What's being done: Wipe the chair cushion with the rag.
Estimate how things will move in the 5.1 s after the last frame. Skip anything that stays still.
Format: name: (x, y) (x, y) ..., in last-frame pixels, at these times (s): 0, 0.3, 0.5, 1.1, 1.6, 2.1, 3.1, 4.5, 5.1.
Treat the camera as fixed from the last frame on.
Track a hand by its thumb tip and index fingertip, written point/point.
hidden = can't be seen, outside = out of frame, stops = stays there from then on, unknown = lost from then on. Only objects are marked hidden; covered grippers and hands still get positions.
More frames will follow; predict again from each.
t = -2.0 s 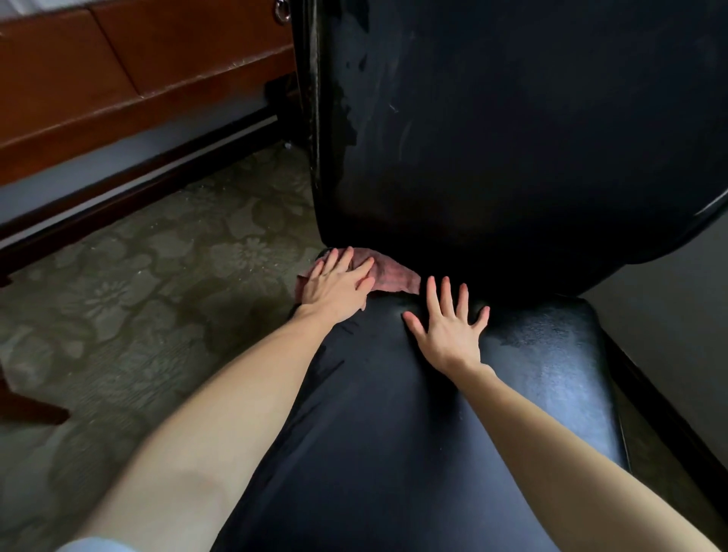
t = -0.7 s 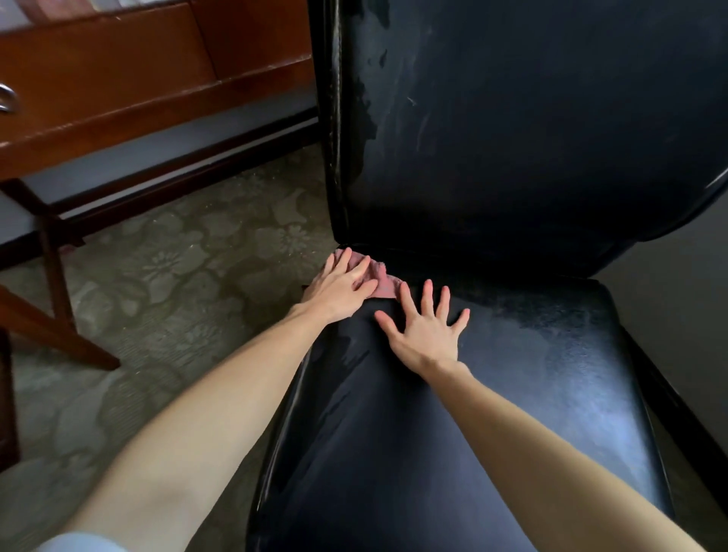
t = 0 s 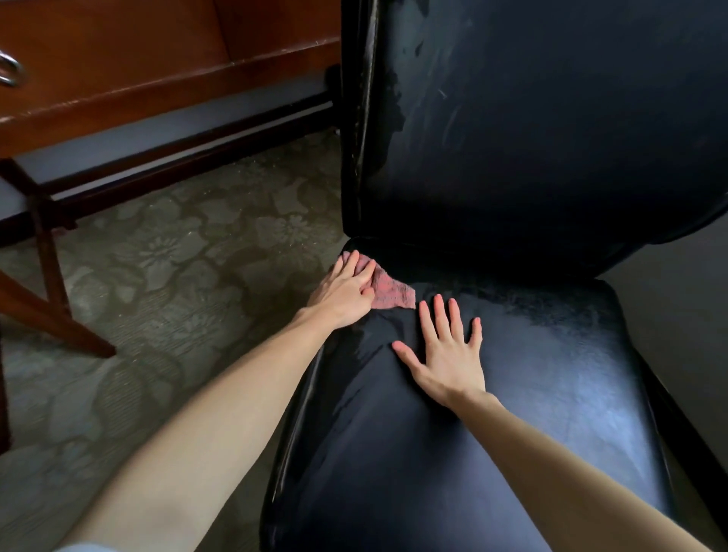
pink rag: (375, 285) (382, 271) (368, 296) (366, 301) (341, 372) (352, 370) (349, 484) (326, 517) (357, 403)
left hand: (368, 284)/(370, 256) (379, 271)/(377, 247) (359, 296)/(364, 270) (360, 302)/(355, 272) (339, 377)/(338, 343) (358, 380)/(343, 339) (345, 495)/(341, 443) (321, 527)/(324, 474) (360, 413)/(357, 372)
right hand: (397, 340)/(424, 299) (400, 336)/(426, 297) (401, 338)/(424, 298) (383, 367)/(405, 326) (385, 381)/(402, 337) (382, 430)/(395, 375) (383, 430)/(395, 380) (402, 435)/(400, 390) (407, 441)/(403, 397)

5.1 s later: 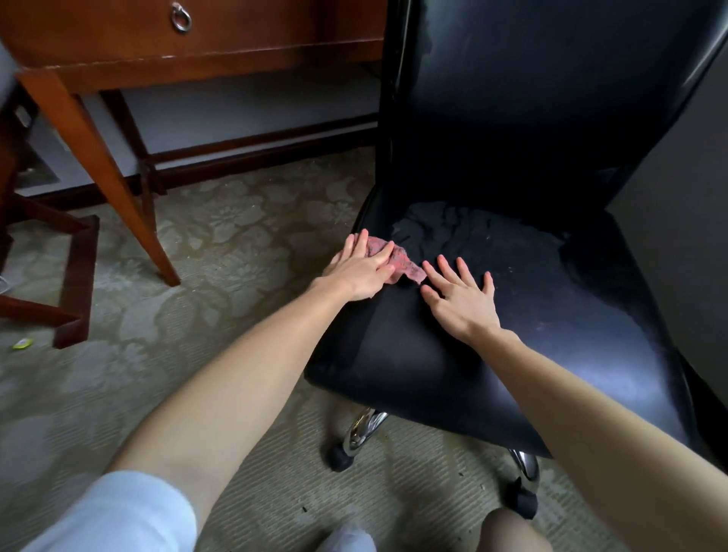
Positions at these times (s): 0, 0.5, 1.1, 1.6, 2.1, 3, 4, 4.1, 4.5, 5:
pink rag: (387, 261) (391, 297) (399, 206) (400, 228) (412, 178) (434, 184) (537, 207) (504, 201) (602, 229) (550, 219)
left hand: (389, 262)/(389, 240) (390, 296)/(392, 268) (402, 204)/(397, 188) (397, 223)/(393, 204) (410, 174)/(403, 165) (414, 203)/(409, 161) (452, 225)/(442, 182) (452, 225)/(442, 182) (452, 224)/(443, 182) (460, 222)/(462, 180)
right hand: (426, 284)/(425, 259) (451, 259)/(454, 240) (448, 238)/(454, 221) (451, 222)/(459, 207) (454, 216)/(459, 204) (433, 189)/(431, 176) (512, 195)/(520, 193) (484, 193)/(491, 185) (575, 217)/(583, 213) (523, 210)/(535, 200)

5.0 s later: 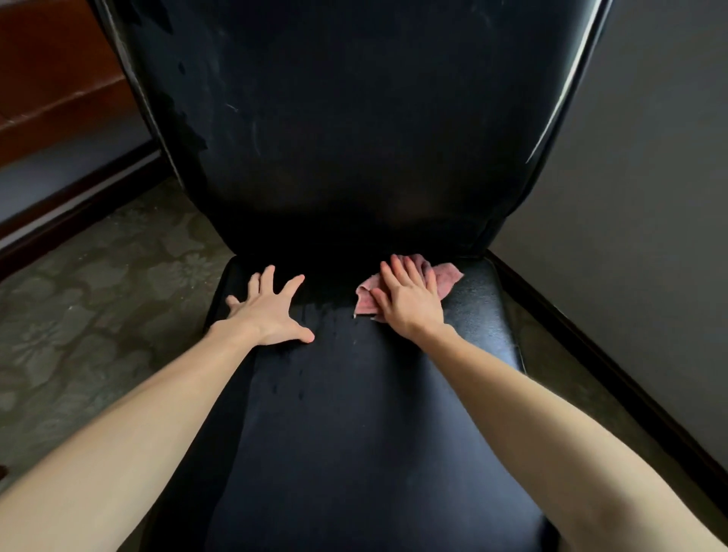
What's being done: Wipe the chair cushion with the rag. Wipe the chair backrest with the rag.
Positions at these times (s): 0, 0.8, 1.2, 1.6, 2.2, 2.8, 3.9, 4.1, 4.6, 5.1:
pink rag: (407, 285) (493, 324) (527, 307) (629, 244) outside outside outside outside outside outside
left hand: (314, 336)/(299, 270) (434, 384)/(415, 311) (490, 317)/(462, 254) (602, 228)/(541, 163) outside outside outside outside outside outside
right hand: (377, 287)/(386, 261) (485, 323)/(490, 300) (531, 297)/(520, 278) (642, 227)/(599, 219) outside outside outside outside outside outside

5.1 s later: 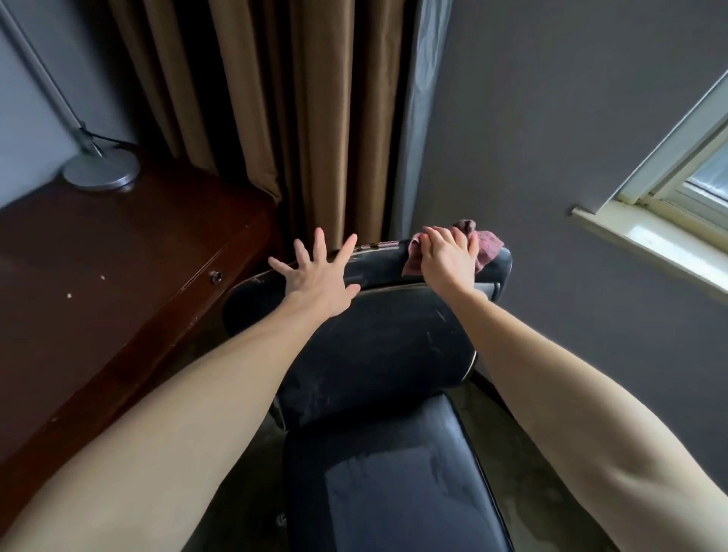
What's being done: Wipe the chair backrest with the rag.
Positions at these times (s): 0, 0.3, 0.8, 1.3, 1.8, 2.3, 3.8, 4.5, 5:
pink rag: (455, 248) (427, 248) (447, 248) (538, 272) (447, 251) (457, 249) (540, 272) (502, 259) (531, 268)
left hand: (360, 282)/(351, 231) (357, 279)/(351, 231) (380, 270)/(377, 225) (393, 267)/(393, 223) (384, 274)/(379, 224) (350, 294)/(347, 227) (415, 294)/(427, 224) (377, 283)/(382, 218) (412, 289)/(424, 225)
right hand: (427, 236)/(424, 233) (409, 243)/(402, 236) (425, 239)/(418, 240) (538, 256)/(526, 254) (424, 239)/(417, 242) (434, 236)/(432, 245) (531, 256)/(522, 255) (482, 249)/(478, 243) (514, 254)/(508, 252)

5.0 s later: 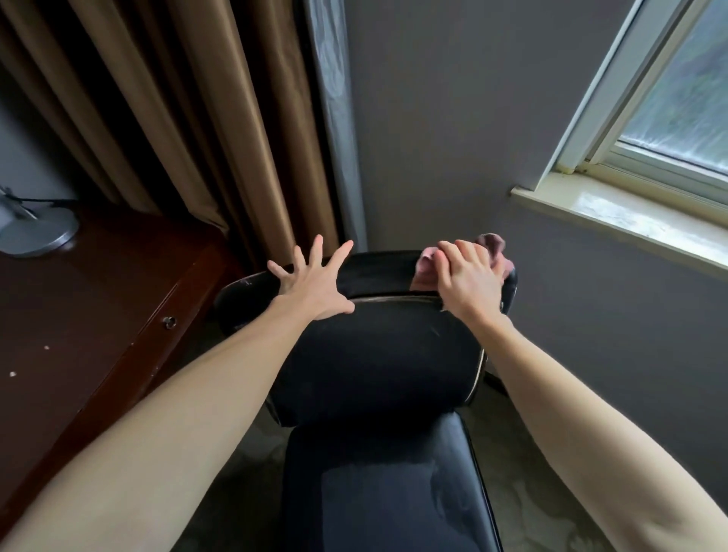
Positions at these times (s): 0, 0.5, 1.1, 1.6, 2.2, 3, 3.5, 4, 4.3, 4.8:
pink rag: (463, 264) (435, 260) (371, 264) (340, 267) (352, 265) (261, 283) (334, 269) (256, 286) (333, 267) (264, 284)
left hand: (347, 308)/(348, 240) (343, 312)/(345, 239) (299, 322)/(299, 249) (270, 327)/(263, 253) (247, 335)/(224, 266) (206, 334)/(176, 296) (234, 322)/(207, 281) (209, 353)/(182, 304) (225, 336)/(198, 282) (209, 349)/(176, 297)
right hand: (442, 254)/(439, 251) (411, 250)/(410, 261) (342, 255)/(348, 264) (307, 262)/(319, 264) (321, 259)/(335, 261) (228, 288)/(237, 286) (315, 265)/(318, 261) (224, 293)/(234, 289) (311, 263)/(321, 269) (231, 288)/(242, 286)

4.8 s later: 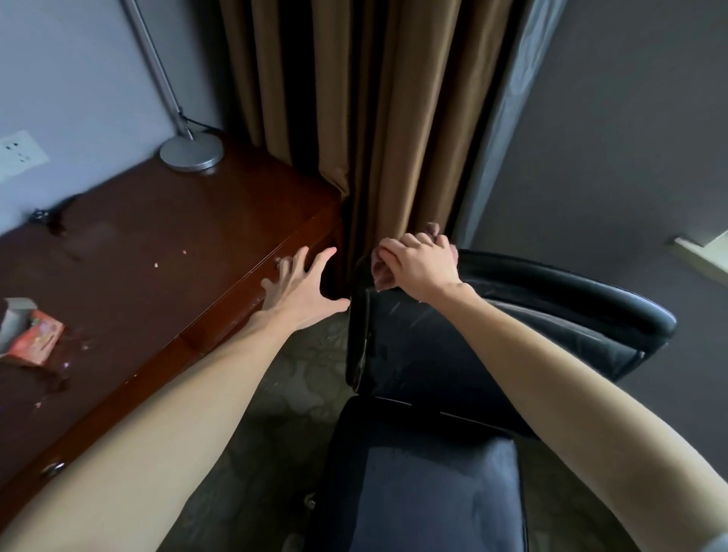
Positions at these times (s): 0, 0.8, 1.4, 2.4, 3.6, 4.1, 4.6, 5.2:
pink rag: (413, 257) (447, 257) (585, 284) (557, 271) (533, 264) (572, 279) (558, 279) (572, 315)
left hand: (349, 300)/(332, 245) (368, 294)/(360, 239) (467, 280)/(462, 227) (464, 268)/(450, 232) (449, 274)/(437, 241) (454, 273)/(444, 241) (462, 275)/(452, 233) (499, 268)/(493, 235)
right hand: (387, 252)/(387, 253) (424, 249)/(423, 251) (567, 267)/(560, 279) (538, 258)/(530, 269) (511, 255)/(532, 240) (553, 261)/(565, 265) (535, 259)/(562, 246) (554, 295)/(618, 316)

